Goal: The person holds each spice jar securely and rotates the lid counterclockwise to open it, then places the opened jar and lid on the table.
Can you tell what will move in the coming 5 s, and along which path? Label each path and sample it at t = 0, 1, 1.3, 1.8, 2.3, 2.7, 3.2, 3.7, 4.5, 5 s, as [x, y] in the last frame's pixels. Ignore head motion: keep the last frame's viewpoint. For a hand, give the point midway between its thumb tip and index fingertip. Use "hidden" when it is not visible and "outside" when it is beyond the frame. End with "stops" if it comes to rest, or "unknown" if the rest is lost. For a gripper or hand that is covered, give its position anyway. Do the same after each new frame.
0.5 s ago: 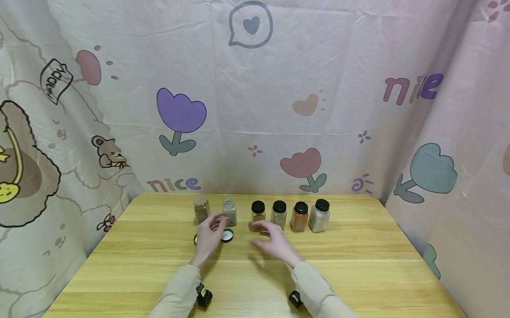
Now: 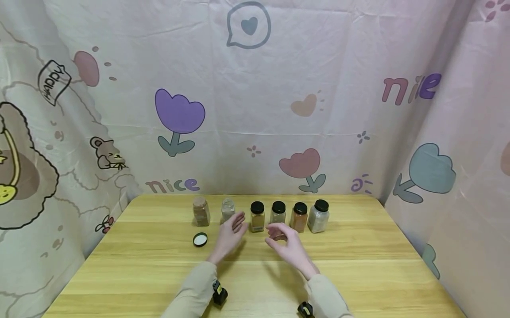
glass jar of yellow spice: [257, 219] [257, 220] [258, 227] [264, 244] [265, 247] stops
black jar lid with white liner: [257, 208] [257, 210] [258, 217] [265, 232] [265, 236] stops
left hand: [240, 220] [253, 218] [254, 225] [260, 244] [262, 248] stops

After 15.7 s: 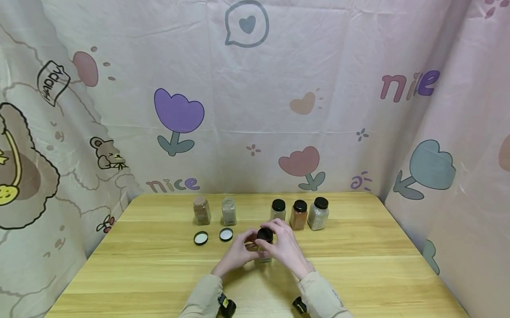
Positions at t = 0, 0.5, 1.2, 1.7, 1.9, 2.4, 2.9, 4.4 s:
glass jar of yellow spice: [265, 246] [265, 247] [265, 245] [263, 243] [261, 239] [255, 225] [253, 217] [252, 213]
black jar lid with white liner: [265, 235] [266, 234] [272, 228] [278, 229] [275, 231] [270, 240] [264, 247] [249, 237]
left hand: [261, 248] [261, 249] [262, 248] [260, 245] [258, 240] [251, 225] [248, 215] [232, 213]
right hand: [253, 237] [254, 237] [261, 227] [267, 225] [266, 228] [263, 244] [256, 250] [241, 239]

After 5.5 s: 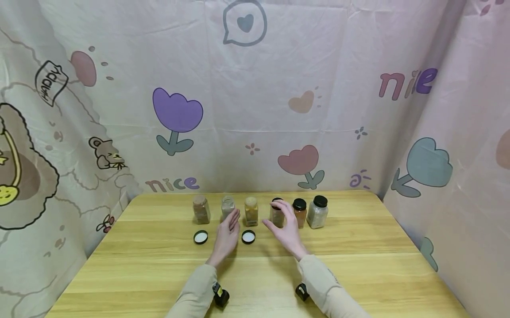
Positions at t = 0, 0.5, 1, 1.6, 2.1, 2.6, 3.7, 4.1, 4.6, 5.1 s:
glass jar of gray-brown spice: [277, 215] [277, 215] [278, 214] [274, 225] [272, 237] [269, 246] stops
black jar lid: [277, 203] [277, 203] [278, 203] [274, 213] [273, 227] [270, 235] stops
left hand: [232, 217] [234, 220] [235, 221] [240, 221] [253, 226] [267, 234] stops
right hand: [261, 213] [268, 207] [272, 207] [267, 223] [267, 237] [265, 249] stops

